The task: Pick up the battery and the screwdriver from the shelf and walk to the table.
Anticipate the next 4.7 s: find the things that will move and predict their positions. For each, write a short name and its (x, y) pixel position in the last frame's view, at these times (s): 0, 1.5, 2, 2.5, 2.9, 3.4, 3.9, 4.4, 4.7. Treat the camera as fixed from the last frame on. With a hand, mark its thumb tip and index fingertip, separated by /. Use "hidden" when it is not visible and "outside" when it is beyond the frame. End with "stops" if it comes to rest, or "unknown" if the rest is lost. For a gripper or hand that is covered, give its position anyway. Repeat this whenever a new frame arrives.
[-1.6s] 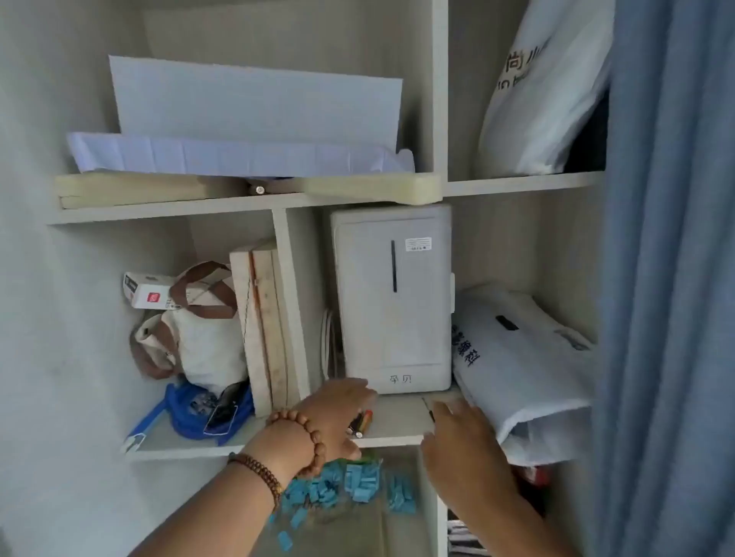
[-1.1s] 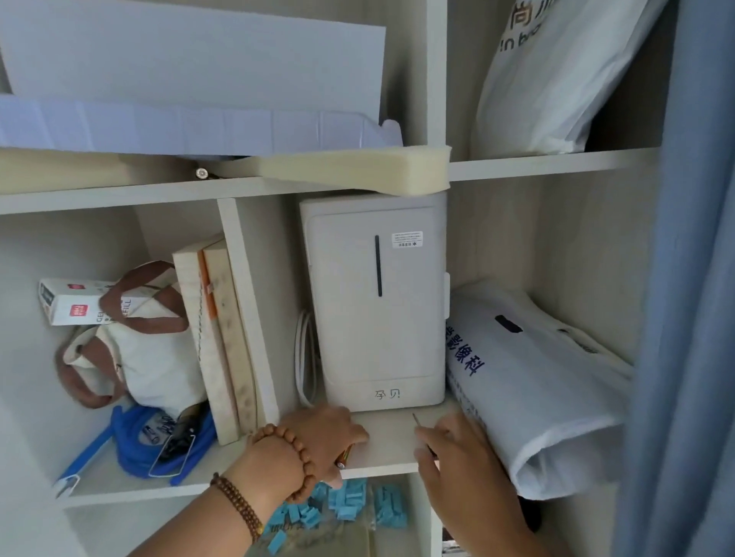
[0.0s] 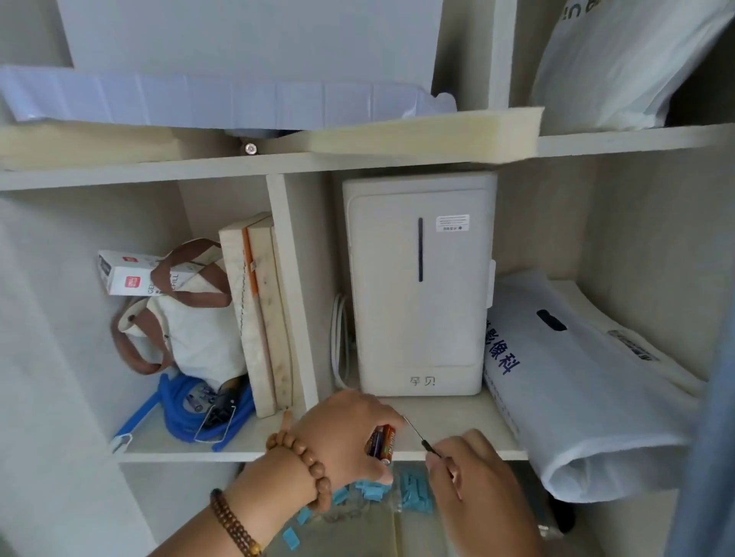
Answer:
bunch of three batteries: (381, 442) hidden hidden outside outside outside outside outside outside
small black screwdriver: (424, 442) outside outside outside outside outside outside outside outside
right hand: (429, 448)/(424, 449) outside outside outside outside outside outside outside outside

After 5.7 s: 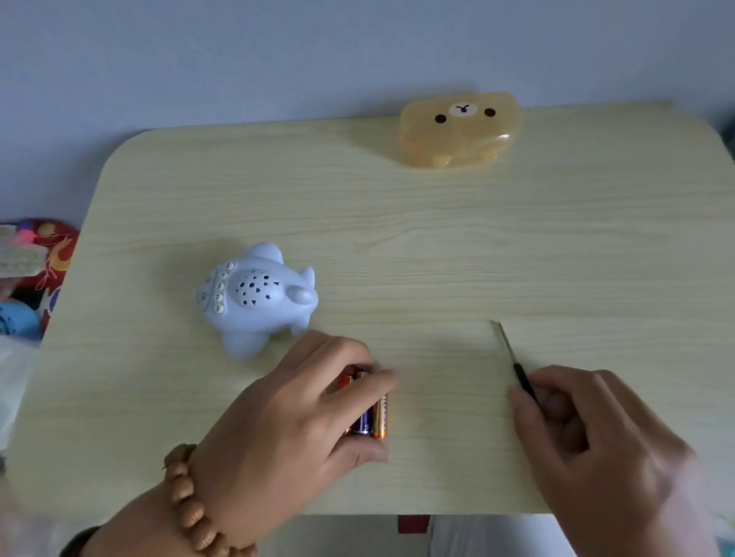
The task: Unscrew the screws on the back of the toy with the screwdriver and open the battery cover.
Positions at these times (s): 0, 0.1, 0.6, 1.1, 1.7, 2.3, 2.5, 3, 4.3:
bunch of three batteries: (367, 413) (369, 414) (353, 434) (354, 440) (337, 440) (336, 443) (326, 444) (323, 452) hidden
small black screwdriver: (518, 369) (517, 370) (522, 386) (525, 388) (527, 394) (522, 382) (521, 380) (521, 382) hidden
light blue airplane toy: (257, 297) (257, 297) (257, 297) (257, 297) (257, 297) (257, 297) (257, 297) (257, 297) (527, 455)
left hand: (390, 449)/(388, 379) (392, 454)/(389, 381) (388, 494)/(390, 404) (391, 505)/(395, 406) (352, 514)/(353, 368) (375, 478)/(379, 404) (364, 485)/(372, 403) (355, 512)/(370, 394) outside/(510, 331)
right hand: (523, 391)/(532, 387) (527, 396)/(536, 392) (518, 420)/(531, 426) (516, 417)/(535, 428) (514, 419)/(535, 431) (507, 420)/(530, 424) (506, 421)/(529, 422) (501, 426)/(526, 427) (608, 455)/(544, 433)

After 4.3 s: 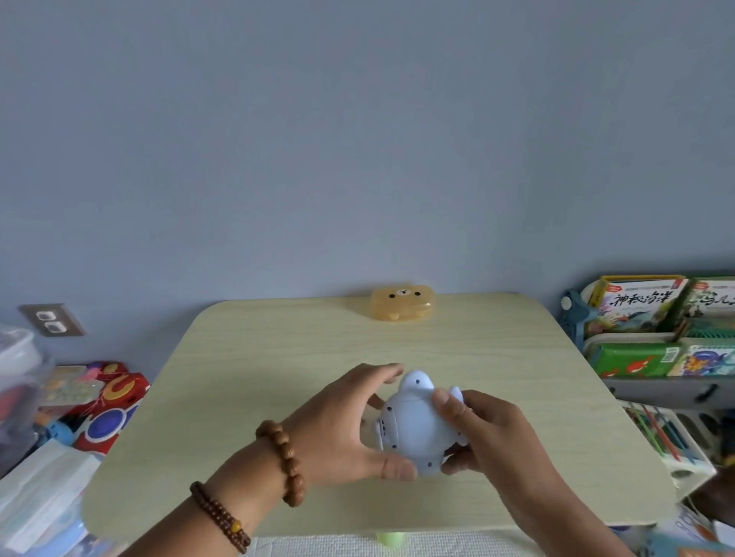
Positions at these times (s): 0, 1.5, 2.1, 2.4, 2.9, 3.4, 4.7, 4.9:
small black screwdriver: hidden (466, 445) (459, 434) (459, 431) (460, 436) (459, 430) (466, 426) (449, 442)
light blue airplane toy: (420, 425) (405, 456) (407, 456) (406, 456) (409, 458) stops
light blue battery cover: (419, 425) (401, 447) (403, 447) stops
left hand: (420, 473)/(407, 365) (400, 512)/(416, 408) (400, 509)/(419, 409) stops
right hand: (434, 393)/(432, 421) (487, 451)/(474, 445) (468, 428)/(466, 435) (466, 431)/(458, 423) (444, 428)/(449, 416) (445, 423)/(447, 417) (443, 418)/(457, 416) (443, 414)/(466, 422)

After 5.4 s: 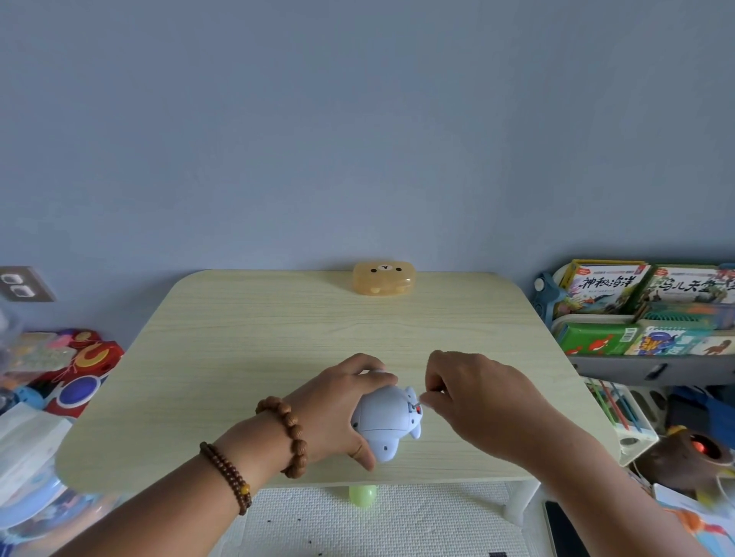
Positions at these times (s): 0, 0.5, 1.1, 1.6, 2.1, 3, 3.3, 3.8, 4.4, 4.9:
small black screwdriver: (438, 390) (419, 402) (447, 384) (469, 383) (469, 395) stops
light blue airplane toy: (385, 417) (384, 417) (388, 418) (385, 416) (384, 417) (415, 401) (414, 399) (409, 398) (413, 398) (405, 402)
left hand: (375, 466)/(398, 377) (374, 466)/(395, 375) (373, 467)/(398, 379) (373, 464)/(396, 376) (375, 464)/(396, 374) (422, 395)/(404, 375) (419, 392)/(398, 373) (426, 395)/(397, 367) (419, 390)/(401, 375) (413, 386)/(403, 371)
right hand: (421, 383)/(440, 389) (418, 381)/(438, 389) (431, 373)/(450, 385) (469, 377)/(475, 392) (441, 385)/(455, 360) (388, 436)/(391, 391) (392, 425)/(390, 397) (383, 436)/(390, 395) (392, 423)/(393, 397) (379, 432)/(391, 392)

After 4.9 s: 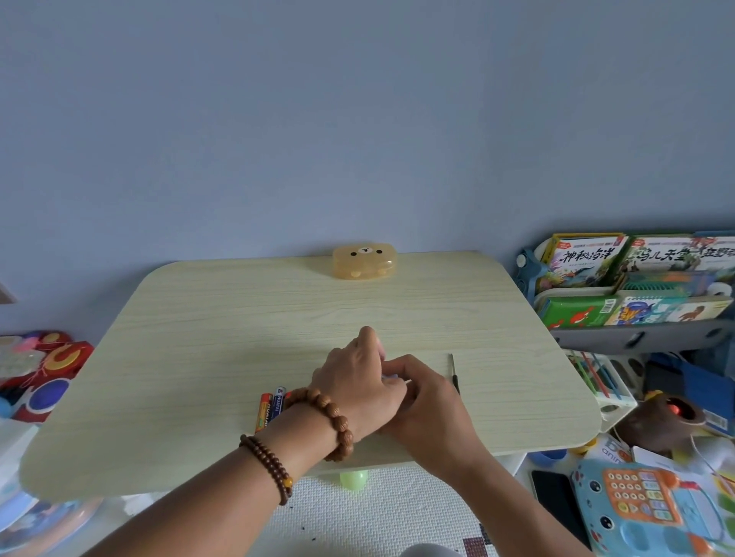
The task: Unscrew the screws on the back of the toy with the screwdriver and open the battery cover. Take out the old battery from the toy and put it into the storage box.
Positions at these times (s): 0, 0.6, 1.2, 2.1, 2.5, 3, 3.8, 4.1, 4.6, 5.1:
light blue airplane toy: (387, 385) (377, 391) (357, 397) (355, 395) (353, 386) stops
light blue battery cover: hidden (367, 375) (320, 352) (231, 387) (204, 398) stops
yellow bear storage box: (364, 261) (364, 261) (364, 261) (364, 261) (364, 261) (356, 259) (331, 319) (327, 305) (330, 303) (329, 292)
left hand: (395, 369)/(384, 354) (400, 394)/(379, 353) (346, 360)/(313, 337) (250, 378)/(198, 367) (241, 362)/(183, 360) (285, 322)/(250, 297) (342, 351)/(314, 274) (340, 340)/(305, 259) (335, 339)/(307, 265) (340, 333)/(288, 255)
right hand: (362, 418)/(372, 376) (358, 426)/(372, 377) (357, 434)/(372, 379) (358, 427)/(368, 372) (364, 385)/(377, 324) (360, 274)/(354, 239) (332, 342)/(313, 298) (330, 322)/(312, 286) (332, 318)/(317, 282) (324, 242)/(332, 247)

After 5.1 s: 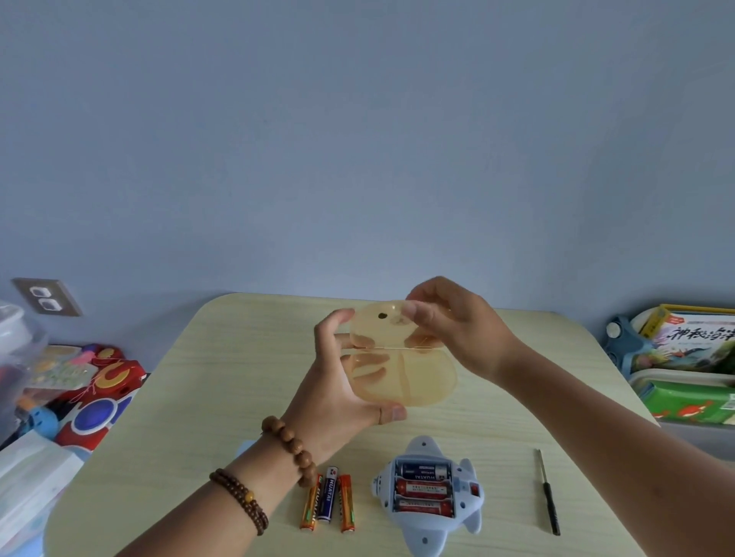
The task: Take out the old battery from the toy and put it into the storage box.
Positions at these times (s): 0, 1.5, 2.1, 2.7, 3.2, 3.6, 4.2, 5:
light blue airplane toy: (427, 492) (427, 492) (454, 505) (468, 520) (454, 517) (462, 515) (437, 499) (439, 496)
yellow bear storage box: (400, 359) (404, 393) (416, 394) stops
single blue battery: (421, 471) (421, 471) (421, 471) (427, 469) (433, 467) (408, 427) (376, 377) (387, 413)
left hand: (412, 416)/(358, 312) (379, 441)/(381, 427) (465, 468)/(451, 450) (469, 466)/(451, 458) (469, 480)/(456, 453) (448, 479)/(433, 483) (391, 409)/(389, 356) (384, 431)/(394, 392)
right hand: (403, 304)/(407, 307) (433, 478)/(434, 404) outside/(442, 453) outside/(444, 457) outside/(444, 452) outside/(445, 455) outside/(446, 449) outside/(445, 448)

